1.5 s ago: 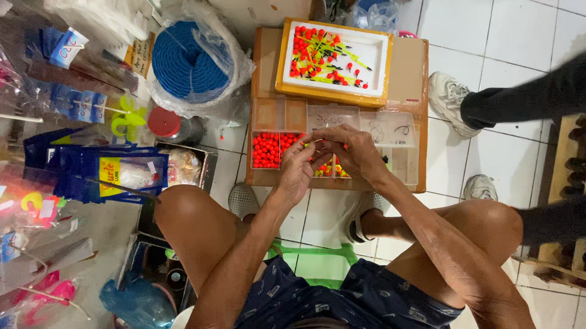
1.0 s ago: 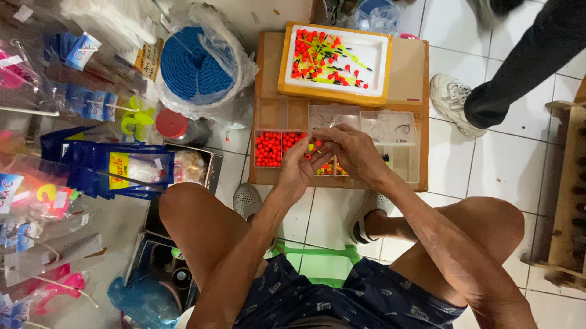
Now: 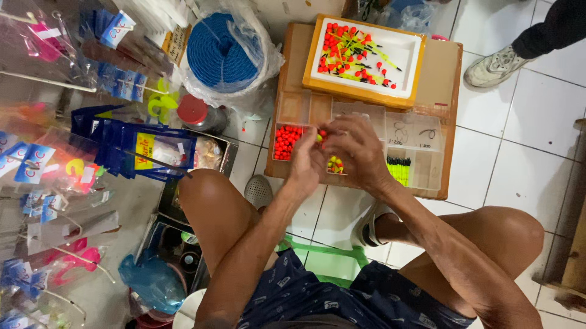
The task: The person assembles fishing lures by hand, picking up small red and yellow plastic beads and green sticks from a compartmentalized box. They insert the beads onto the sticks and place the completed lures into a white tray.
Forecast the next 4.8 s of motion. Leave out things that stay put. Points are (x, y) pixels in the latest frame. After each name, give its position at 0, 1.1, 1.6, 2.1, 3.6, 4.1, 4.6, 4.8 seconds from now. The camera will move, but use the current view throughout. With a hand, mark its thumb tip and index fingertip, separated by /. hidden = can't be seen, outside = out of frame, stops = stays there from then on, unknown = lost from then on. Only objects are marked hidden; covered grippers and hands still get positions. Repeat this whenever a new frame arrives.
bunch of red and yellow beads: (320, 136) (315, 129) (307, 129) (300, 128) hidden hidden hidden hidden
left hand: (314, 126)/(324, 123) (313, 127)/(318, 118) (308, 126)/(315, 119) (293, 120)/(303, 110) (325, 132)/(332, 123) (319, 131)/(330, 122) (339, 140)/(350, 142) (336, 140)/(346, 140)
right hand: (322, 146)/(325, 146) (321, 135)/(319, 128) (324, 128)/(320, 122) (322, 146)/(317, 142) (348, 156)/(343, 151) (350, 135)/(345, 134) (386, 90)/(383, 86) (381, 76)/(369, 70)

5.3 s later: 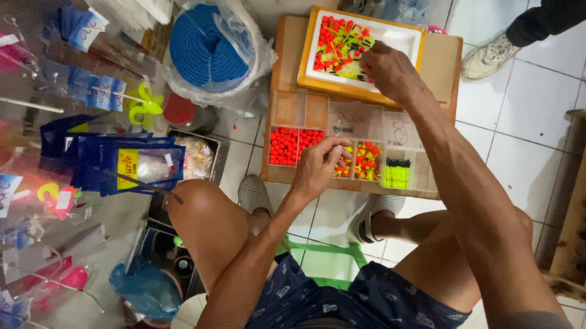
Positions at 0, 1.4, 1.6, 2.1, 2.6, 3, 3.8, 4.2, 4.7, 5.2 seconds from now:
small bunch of red beads: hidden (402, 82) (402, 82) (402, 82) hidden hidden (390, 69) (347, 111) (337, 130) (317, 132)
left hand: (340, 147)/(350, 145) (332, 142)/(333, 135) (299, 131)/(300, 123) (286, 153)/(296, 144) (274, 158)/(295, 145) (265, 146)/(283, 118) (278, 154)/(300, 132) (325, 133)/(334, 114) (330, 139)/(339, 120) (336, 140)/(341, 124)
right hand: (369, 69)/(365, 69) (343, 147)/(343, 141) (356, 131)/(354, 125) (362, 126)/(356, 122) (387, 80)/(386, 75) (391, 78)/(389, 67) (390, 70)/(387, 66) (344, 113)/(339, 104) (346, 127)/(340, 119) (340, 142)/(337, 141)

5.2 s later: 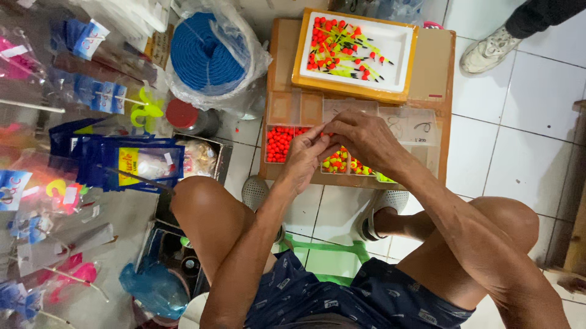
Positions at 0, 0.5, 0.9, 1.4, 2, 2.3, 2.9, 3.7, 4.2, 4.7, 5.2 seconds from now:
small bunch of red beads: (309, 127) (292, 130) (280, 134) (274, 137) hidden hidden hidden hidden hidden hidden hidden
left hand: (330, 136)/(335, 121) (295, 131)/(301, 123) (281, 135)/(282, 131) (276, 139)/(274, 136) (274, 153)/(278, 153) (291, 141)/(296, 137) (286, 149)/(293, 152) (291, 151)/(297, 157) (286, 154)/(295, 158) (296, 162)/(309, 144) (316, 135)/(321, 132)
right hand: (332, 137)/(329, 136) (350, 118)/(342, 111) (352, 122)/(344, 119) (355, 120)/(348, 120) (388, 97)/(372, 90) (405, 60)/(400, 54) (380, 62)/(388, 58) (374, 60)/(369, 56) (370, 57)/(366, 59) (372, 70)/(361, 64) (373, 57)/(367, 59)

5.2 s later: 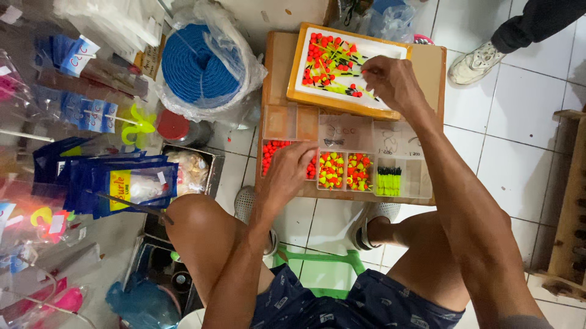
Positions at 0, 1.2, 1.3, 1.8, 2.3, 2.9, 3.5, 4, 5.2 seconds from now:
small bunch of red beads: (365, 73) (335, 157) (324, 156) (269, 150) (269, 130) hidden hidden hidden hidden
left hand: (313, 151)/(318, 148) (334, 157)/(340, 140) (318, 145)/(324, 135) (241, 125)/(258, 131) (266, 128)/(275, 125) (308, 143)/(304, 132) (269, 132)/(275, 123) (313, 152)/(306, 122) (266, 131)/(272, 118)
right hand: (368, 73)/(362, 75) (348, 146)/(336, 144) (349, 146)/(337, 145) (302, 152)/(298, 148) (308, 151)/(303, 150) (313, 150)/(308, 148) (320, 146)/(314, 145) (314, 155)/(308, 149) (338, 112)/(330, 113)

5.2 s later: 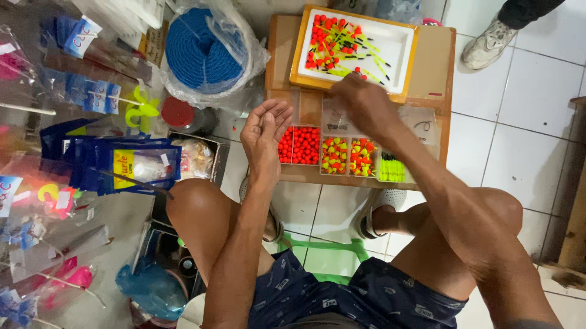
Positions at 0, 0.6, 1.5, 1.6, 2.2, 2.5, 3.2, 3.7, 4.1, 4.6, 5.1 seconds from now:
red bead: hidden hidden (352, 70) (346, 79) (324, 122) hidden hidden hidden hidden hidden hidden
red bead: hidden hidden hidden hidden (366, 75) (366, 75) (366, 75) hidden hidden hidden (350, 80)
left hand: (268, 114)/(274, 101) (302, 123)/(310, 117) (346, 160)/(357, 159) (351, 166)/(361, 163) (368, 197)/(362, 202) (351, 212)/(348, 211) (339, 209)/(345, 207) stops
right hand: (342, 95)/(334, 97) (359, 74)/(355, 72) (354, 64)/(350, 63) (347, 75)/(342, 72) (327, 121)/(316, 118) (315, 145)/(306, 143) (330, 108)/(323, 107) (369, 76)/(360, 70) (381, 76)/(362, 74) (372, 70)/(368, 74) (348, 80)/(350, 74)

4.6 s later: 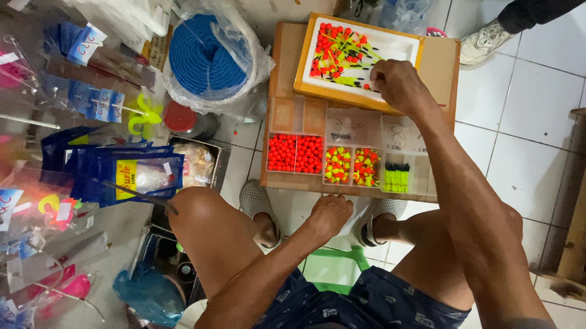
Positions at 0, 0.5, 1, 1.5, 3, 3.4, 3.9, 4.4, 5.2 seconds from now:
bunch of green sticks with black tips: hidden hidden (347, 81) (347, 81) (347, 81) (347, 81) (347, 81) (347, 81) (333, 94)
left hand: (335, 215)/(344, 211) (337, 218)/(345, 213) (342, 214)/(345, 213) (340, 215)/(344, 214) (341, 214)/(344, 214) (342, 216)/(346, 215) (351, 222)/(364, 220) (343, 156)/(355, 147) (339, 110)/(339, 95)
right hand: (377, 81)/(372, 84) (354, 92)/(355, 85) (314, 145)/(307, 144) (371, 79)/(365, 75) (317, 145)/(316, 146) (348, 105)/(341, 104) (363, 80)/(360, 80) (366, 82)/(364, 81) (341, 107)/(336, 104)

